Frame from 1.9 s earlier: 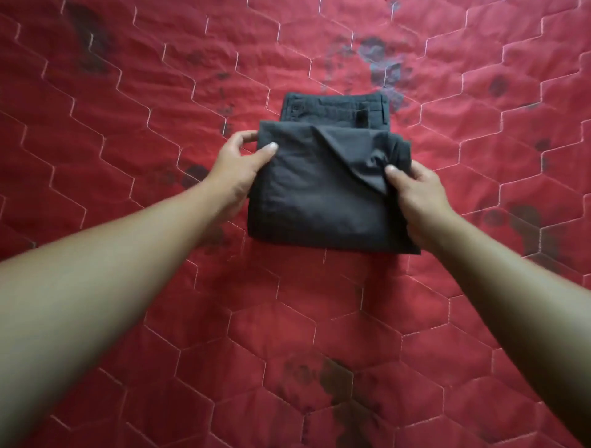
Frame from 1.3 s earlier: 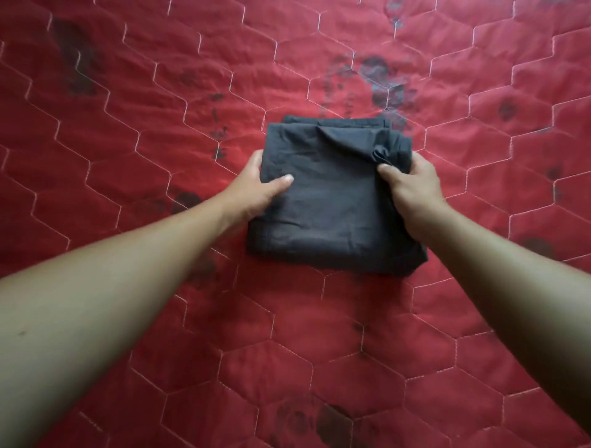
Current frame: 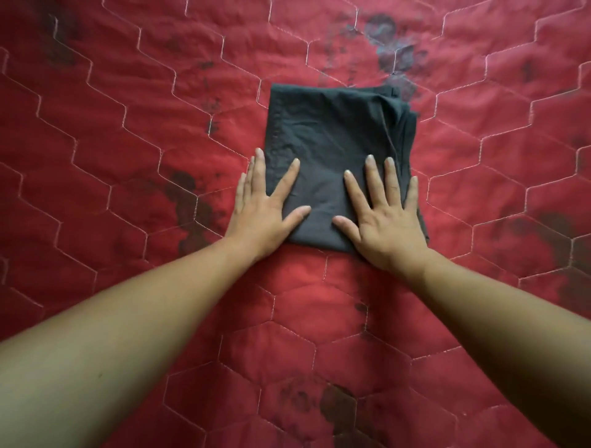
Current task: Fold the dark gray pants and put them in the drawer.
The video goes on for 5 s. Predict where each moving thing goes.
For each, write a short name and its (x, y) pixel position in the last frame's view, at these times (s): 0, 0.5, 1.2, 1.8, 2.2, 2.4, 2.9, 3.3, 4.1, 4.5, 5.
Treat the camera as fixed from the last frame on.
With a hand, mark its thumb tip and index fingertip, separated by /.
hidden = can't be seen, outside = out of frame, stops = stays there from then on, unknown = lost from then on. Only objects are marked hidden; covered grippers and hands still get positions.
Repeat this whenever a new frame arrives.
dark gray pants: (340, 166) (339, 167) (330, 272) (325, 331) (323, 426) (325, 370) (332, 266) (327, 271) (325, 273) (323, 324) hidden
left hand: (307, 209)/(295, 161) (279, 229)/(294, 214) (306, 258)/(305, 211) (297, 281)/(289, 234) (278, 359)/(280, 334) (270, 314)/(273, 297) (256, 344)/(275, 309) (307, 301)/(304, 252) (270, 270)/(263, 249) (251, 349)/(257, 293) unknown
right hand: (336, 218)/(352, 174) (365, 234)/(352, 215) (325, 256)/(335, 204) (344, 286)/(359, 241) (365, 365)/(362, 332) (377, 313)/(379, 299) (383, 341)/(385, 312) (322, 309)/(335, 259) (369, 269)/(383, 263) (370, 332)/(368, 306) unknown

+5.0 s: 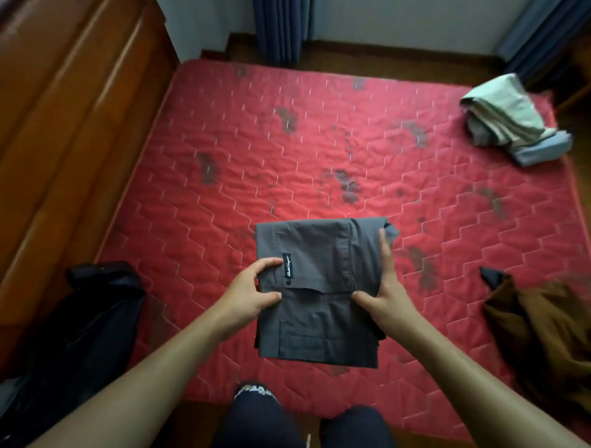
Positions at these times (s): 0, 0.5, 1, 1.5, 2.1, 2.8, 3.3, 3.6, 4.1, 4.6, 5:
dark gray pants: (321, 292) (322, 380) outside hidden hidden hidden hidden hidden hidden hidden hidden
left hand: (278, 299)/(283, 263) (254, 370)/(249, 317) outside unknown
right hand: (357, 297)/(371, 233) (362, 349)/(334, 299) outside unknown

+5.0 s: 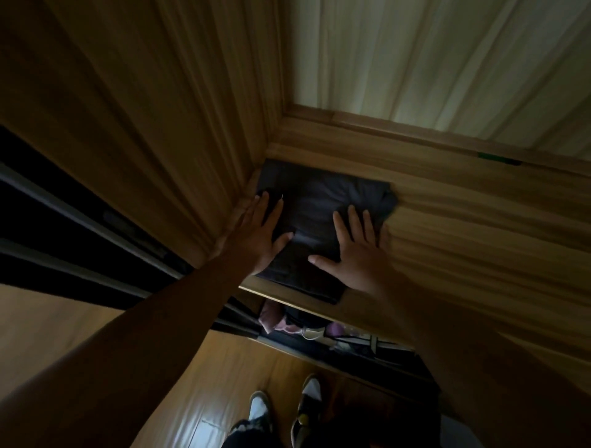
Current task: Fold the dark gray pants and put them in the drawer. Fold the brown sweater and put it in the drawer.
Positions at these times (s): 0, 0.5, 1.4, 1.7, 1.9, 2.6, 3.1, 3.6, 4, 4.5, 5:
dark gray pants: (316, 227) (300, 246) hidden hidden hidden hidden hidden hidden hidden hidden hidden
left hand: (288, 232)/(276, 199) (238, 325)/(241, 294) outside outside outside outside outside outside outside outside outside
right hand: (310, 254)/(337, 210) (282, 329)/(285, 293) outside outside outside outside outside outside outside outside outside

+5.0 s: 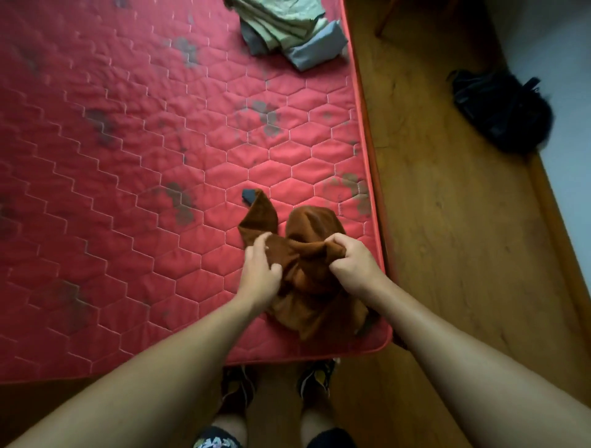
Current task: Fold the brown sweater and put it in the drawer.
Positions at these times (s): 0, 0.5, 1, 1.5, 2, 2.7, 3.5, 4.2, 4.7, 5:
brown sweater: (307, 270) (297, 272) (271, 281) (57, 268) outside outside hidden outside outside outside
left hand: (275, 268)/(274, 236) (285, 221)/(307, 221) outside unknown
right hand: (336, 270)/(321, 256) (313, 291)/(320, 249) outside/(141, 26) unknown

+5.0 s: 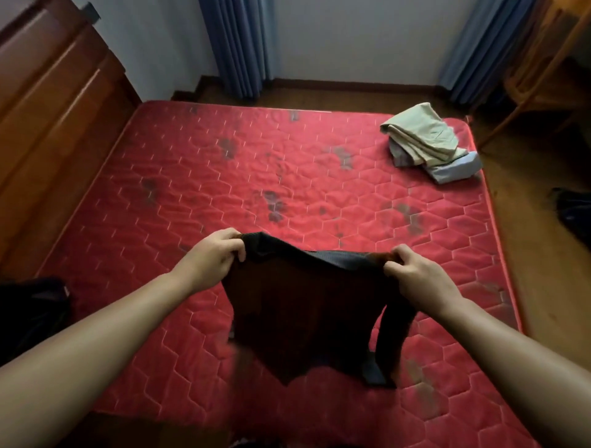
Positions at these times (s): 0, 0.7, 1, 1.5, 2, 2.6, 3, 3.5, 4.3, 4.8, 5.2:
brown sweater: (309, 309) (310, 277) stops
left hand: (224, 255)/(241, 259) (277, 274)/(280, 260) (276, 305)/(275, 288) (268, 302)/(258, 281) (261, 339)/(265, 329) (259, 301)/(247, 294) (233, 278)/(214, 270) (284, 267)/(275, 247) (301, 279)/(297, 261) (285, 327)/(281, 309) (287, 332)/(282, 314)
right hand: (399, 284)/(393, 275) (333, 275)/(337, 269) (341, 294)/(345, 282) (351, 297)/(362, 284) (362, 335)/(364, 337) (366, 310)/(370, 301) (374, 291)/(382, 283) (350, 258)/(358, 245) (332, 284)/(336, 268) (342, 321)/(348, 303) (358, 325)/(364, 311)

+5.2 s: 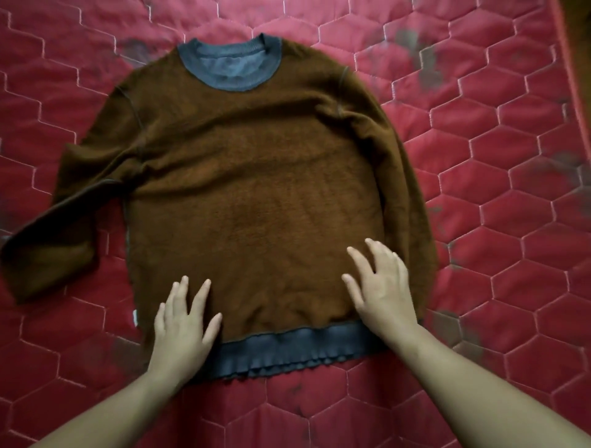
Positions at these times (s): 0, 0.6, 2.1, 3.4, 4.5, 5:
brown sweater: (251, 208) (251, 211) (250, 213) (253, 205) (257, 221) hidden
left hand: (219, 315)/(205, 282) (330, 268)/(331, 251) (259, 214)/(250, 189) (264, 289)/(256, 253) (289, 153)/(293, 115) unknown
right hand: (348, 276)/(355, 248) (380, 257)/(386, 229) (343, 176)/(342, 165) (299, 275)/(307, 279) (300, 162)/(303, 128) unknown

